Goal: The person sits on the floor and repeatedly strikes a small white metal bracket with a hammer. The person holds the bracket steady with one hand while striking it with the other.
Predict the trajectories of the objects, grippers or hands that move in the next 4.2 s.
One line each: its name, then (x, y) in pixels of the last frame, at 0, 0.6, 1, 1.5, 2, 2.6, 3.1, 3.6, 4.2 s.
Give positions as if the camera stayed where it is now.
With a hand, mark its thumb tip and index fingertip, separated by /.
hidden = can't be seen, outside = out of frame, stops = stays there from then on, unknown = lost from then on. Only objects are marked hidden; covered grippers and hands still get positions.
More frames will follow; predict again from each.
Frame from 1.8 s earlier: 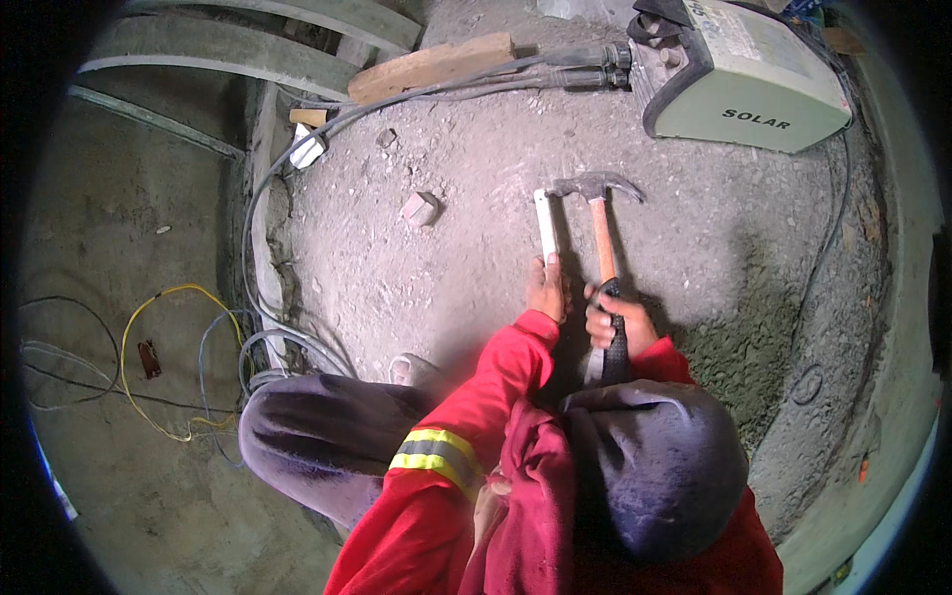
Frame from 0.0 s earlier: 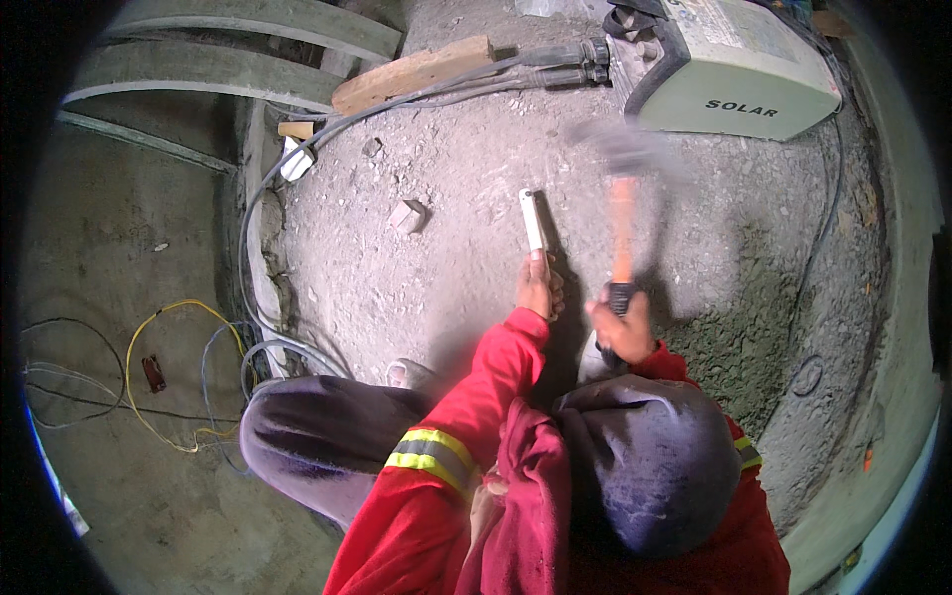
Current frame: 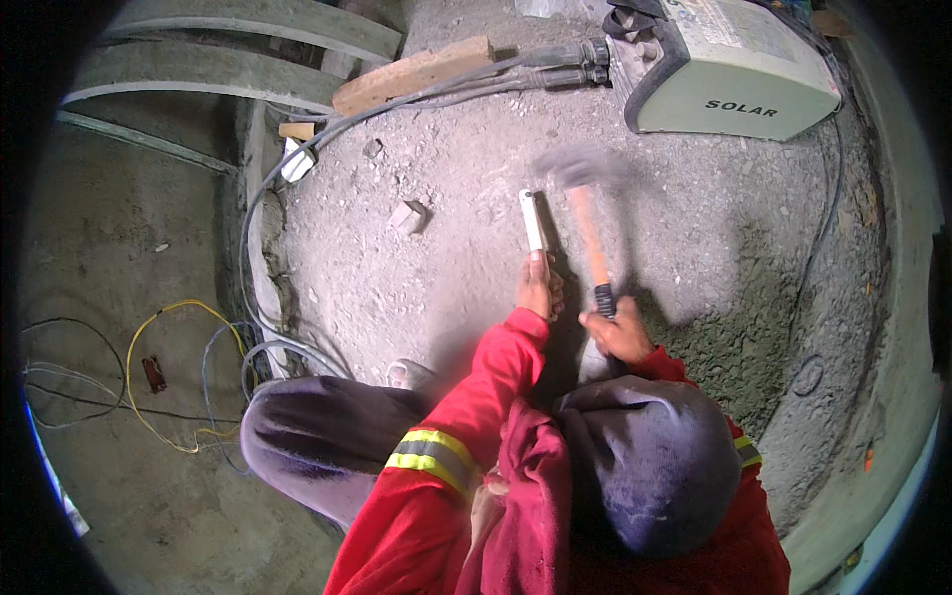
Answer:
claw hammer with wooden handle: (592, 242) (578, 249) (645, 223) (715, 194) (647, 203) (770, 258) (699, 207) (670, 198) (592, 262)
long white metal bracket: (533, 226) (527, 232) (519, 226) (524, 225) (501, 239) (534, 234) (526, 232) (527, 229) (527, 241)
left hand: (531, 252)/(547, 262) (527, 256)/(541, 266) (520, 251)/(538, 260) (521, 254)/(537, 264) (509, 259)/(525, 272) (536, 258)/(552, 277) (532, 252)/(546, 272) (533, 247)/(547, 267) (539, 266)/(539, 281)
right hand: (588, 312)/(606, 324) (578, 321)/(595, 331) (586, 297)/(600, 310) (626, 282)/(642, 295) (622, 293)/(639, 306) (645, 306)/(655, 318) (623, 292)/(640, 307) (613, 287)/(632, 300) (596, 314)/(592, 317)

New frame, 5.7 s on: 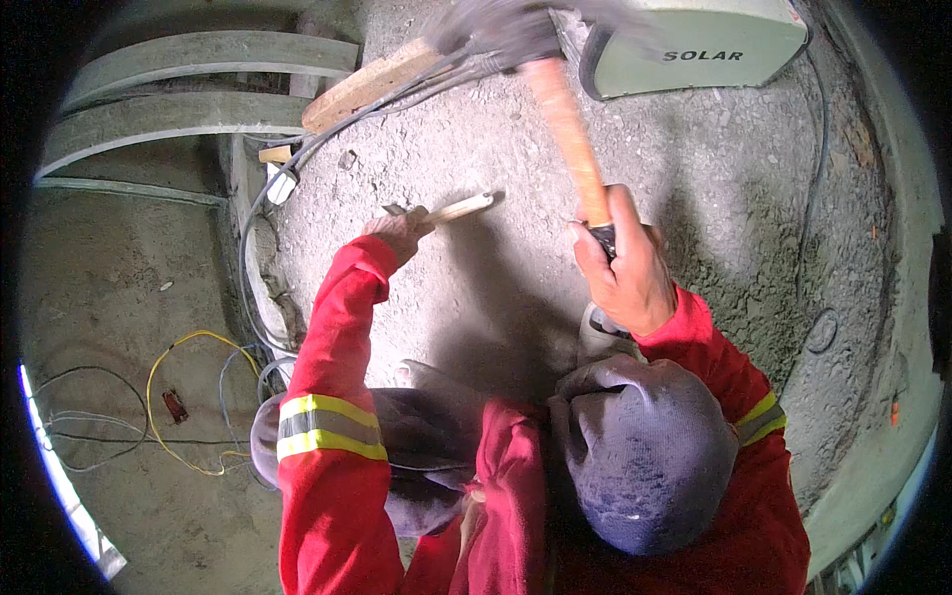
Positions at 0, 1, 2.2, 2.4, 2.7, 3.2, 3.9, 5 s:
claw hammer with wooden handle: (576, 149) (564, 184) (576, 191) (619, 196) (573, 198) (560, 225) (608, 186) (628, 262)
long white metal bracket: (455, 210) (449, 212) (463, 207) (479, 207) (475, 211) (468, 204) (492, 205) (471, 236)
left hand: (425, 226)/(418, 222) (425, 228)/(422, 224) (434, 227)/(428, 221) (449, 223)/(444, 219) (448, 227)/(443, 221) (440, 224)/(435, 219) (458, 218)/(453, 211) (440, 252)/(440, 232)
right hand: (573, 237)/(593, 220) (584, 245)/(598, 238) (591, 265)/(604, 250) (596, 264)/(612, 249) (594, 265)/(608, 253) (583, 278)/(595, 264) (607, 267)/(625, 256) (653, 273)/(660, 255)

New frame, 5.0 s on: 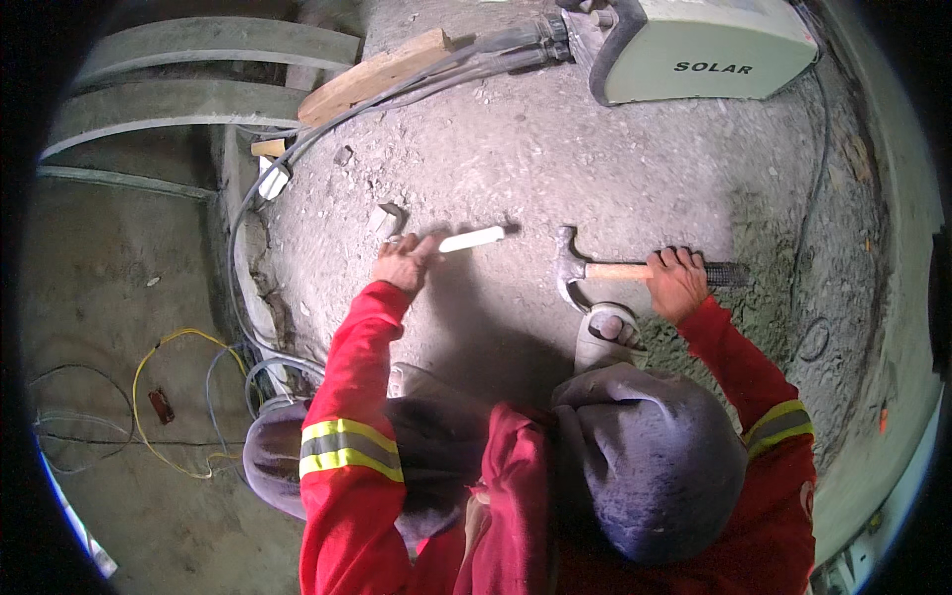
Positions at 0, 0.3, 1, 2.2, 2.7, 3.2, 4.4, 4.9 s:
claw hammer with wooden handle: (626, 271) (616, 271) (595, 288) (597, 232) (584, 249) (583, 301) (582, 293) (598, 221)
long white metal bracket: (469, 239) (493, 232) (490, 225) (490, 213) (485, 213) (487, 214) (489, 207) (492, 199)
left hand: (437, 256)/(437, 235) (466, 248)/(463, 230) (456, 238)/(466, 221) (456, 223)/(457, 217) (455, 223)/(459, 211) (454, 224)/(457, 211) (455, 215)/(459, 202) (465, 208)/(469, 199)
right hand: (652, 282)/(659, 264) (631, 287)/(651, 277) (601, 283)/(617, 266) (608, 249)/(634, 240) (604, 263)/(630, 253) (599, 294)/(619, 265) (596, 300)/(616, 269) (616, 246)/(640, 241)

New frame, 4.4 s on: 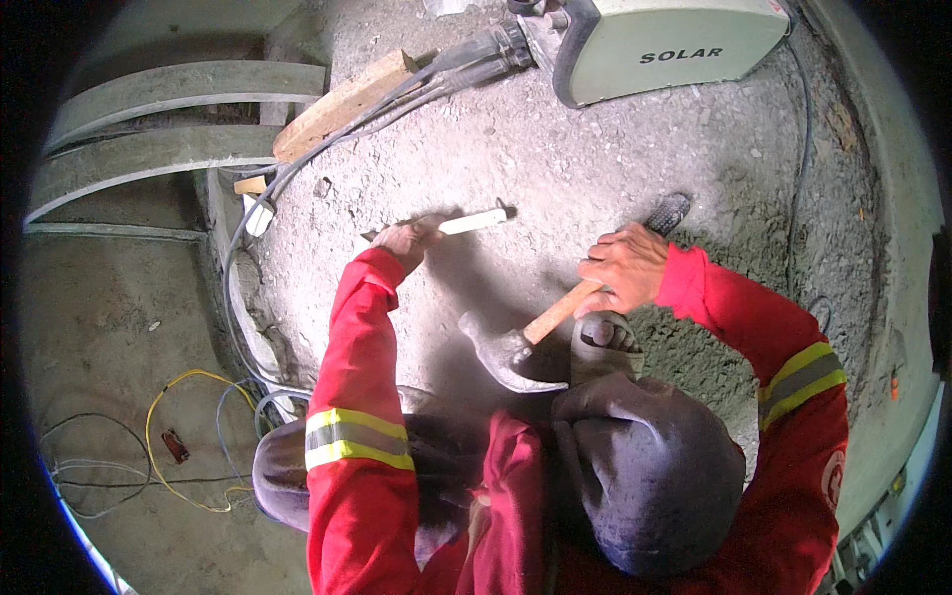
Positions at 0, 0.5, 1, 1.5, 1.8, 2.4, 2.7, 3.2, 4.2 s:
claw hammer with wooden handle: (565, 305) (576, 228) (572, 232) (590, 255) (573, 247) (560, 263) (578, 314) (545, 330) (565, 290)
long white metal bracket: (469, 223) (469, 215) (466, 215) (479, 215) (463, 204) (464, 195) (481, 266) (461, 269) (460, 276)
left hand: (435, 235)/(438, 222) (444, 229)/(447, 218) (442, 228)/(447, 216) (442, 223)/(447, 216) (435, 214)/(436, 206) (431, 212)/(436, 199) (451, 269)/(448, 252) (434, 282)/(434, 263) (430, 281)/(433, 269)
right hand: (580, 311)/(598, 276) (597, 252)/(622, 242) (595, 244)/(623, 239) (602, 256)/(624, 248) (592, 260)/(617, 254) (579, 269)/(606, 269) (599, 328)/(621, 324) (567, 342)/(588, 324) (583, 303)/(614, 293)

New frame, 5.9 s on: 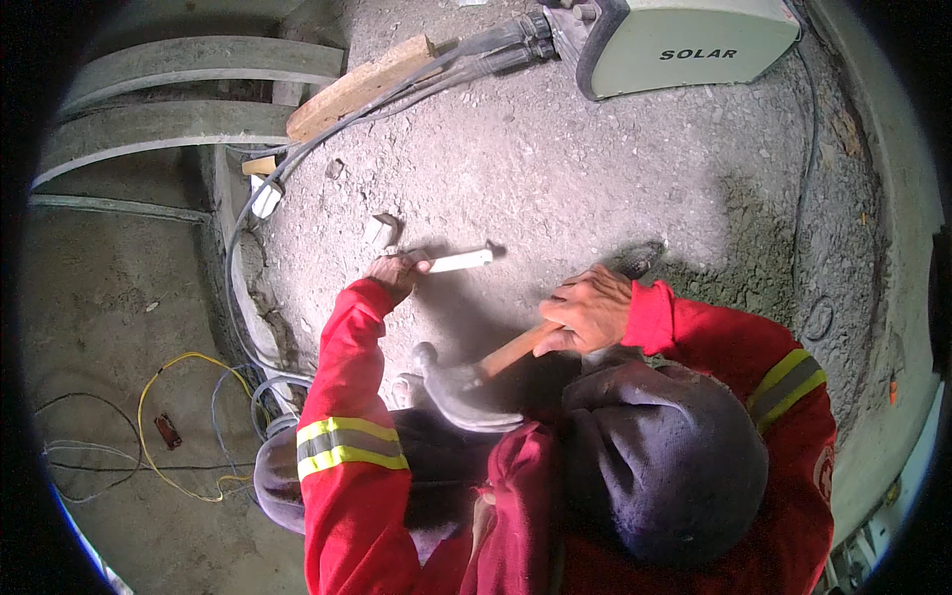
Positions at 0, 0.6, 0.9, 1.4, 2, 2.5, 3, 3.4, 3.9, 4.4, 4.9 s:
claw hammer with wooden handle: (521, 345) (543, 267) (548, 281) (521, 278) (548, 297) (526, 304) (509, 327) (520, 328) (537, 313) (530, 312) (516, 335)
left hand: (426, 264)/(426, 260) (435, 265)/(426, 264) (434, 263)/(428, 259) (433, 263)/(428, 254) (434, 263)/(424, 253) (428, 262)/(415, 267) (423, 265)/(411, 270) (421, 262)/(410, 263) (428, 266)/(429, 246) (421, 284)/(424, 272) (422, 280)/(429, 263)
right hand: (541, 353)/(558, 317) (556, 287)/(590, 280) (560, 287)/(581, 277) (539, 290)/(567, 273) (555, 308)/(574, 278) (544, 313)/(573, 292) (530, 329)/(545, 300) (534, 329)/(552, 293) (553, 321)/(579, 300) (552, 320)/(583, 305) (538, 340)/(567, 314)

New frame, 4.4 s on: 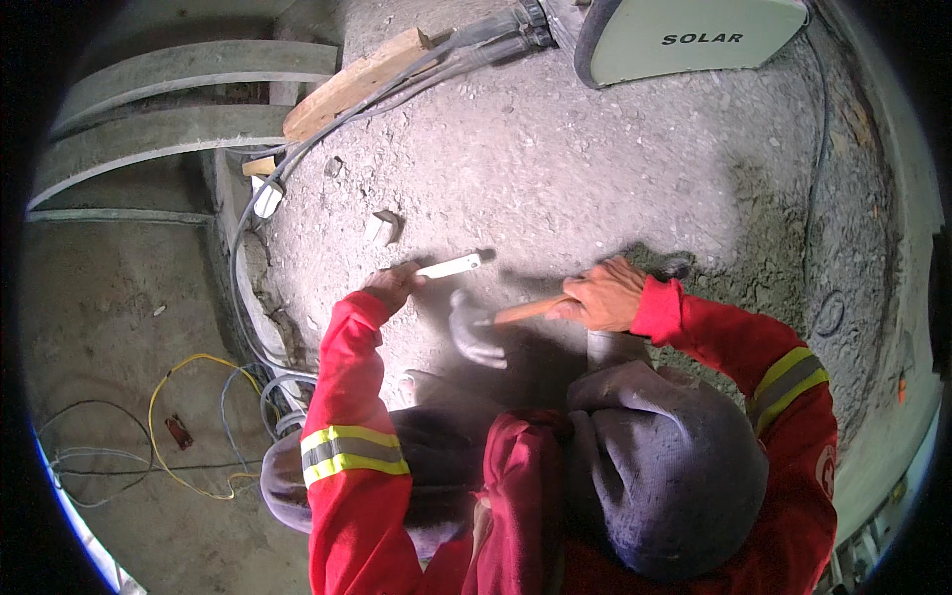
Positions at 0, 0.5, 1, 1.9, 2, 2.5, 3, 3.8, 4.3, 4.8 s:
claw hammer with wooden handle: (533, 309) (517, 333) (537, 306) (541, 337) (555, 343) (564, 274) (543, 302) (543, 309) (559, 311) (545, 305)
long white metal bracket: (448, 268) (447, 262) (451, 271) (463, 270) stops
left hand: (423, 281)/(426, 268) (424, 277)/(430, 259) (434, 284)/(430, 270) (454, 289)/(429, 288) (455, 288)/(430, 286) (455, 285)/(424, 283) (452, 282)/(421, 280) (455, 283)/(426, 280) (458, 269)/(438, 262) (446, 282)/(430, 276)
right hand: (554, 318)/(587, 301) (540, 339)/(570, 310) (555, 314)/(591, 300) (562, 344)/(585, 312) (571, 347)/(589, 316) (579, 285)/(612, 266) (562, 307)/(589, 282) (563, 316)/(592, 296) (567, 309)/(595, 285) (567, 315)/(595, 293)

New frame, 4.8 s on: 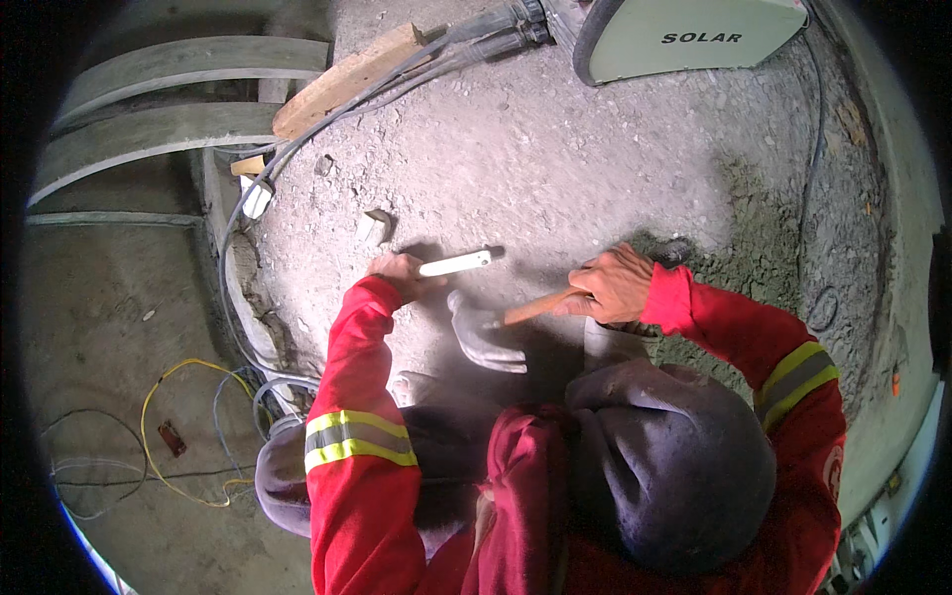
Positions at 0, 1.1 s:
claw hammer with wooden handle: (541, 305) (549, 258)
left hand: (439, 282)/(422, 277) (421, 264)/(418, 263)
right hand: (563, 314)/(591, 292) (563, 275)/(595, 264)

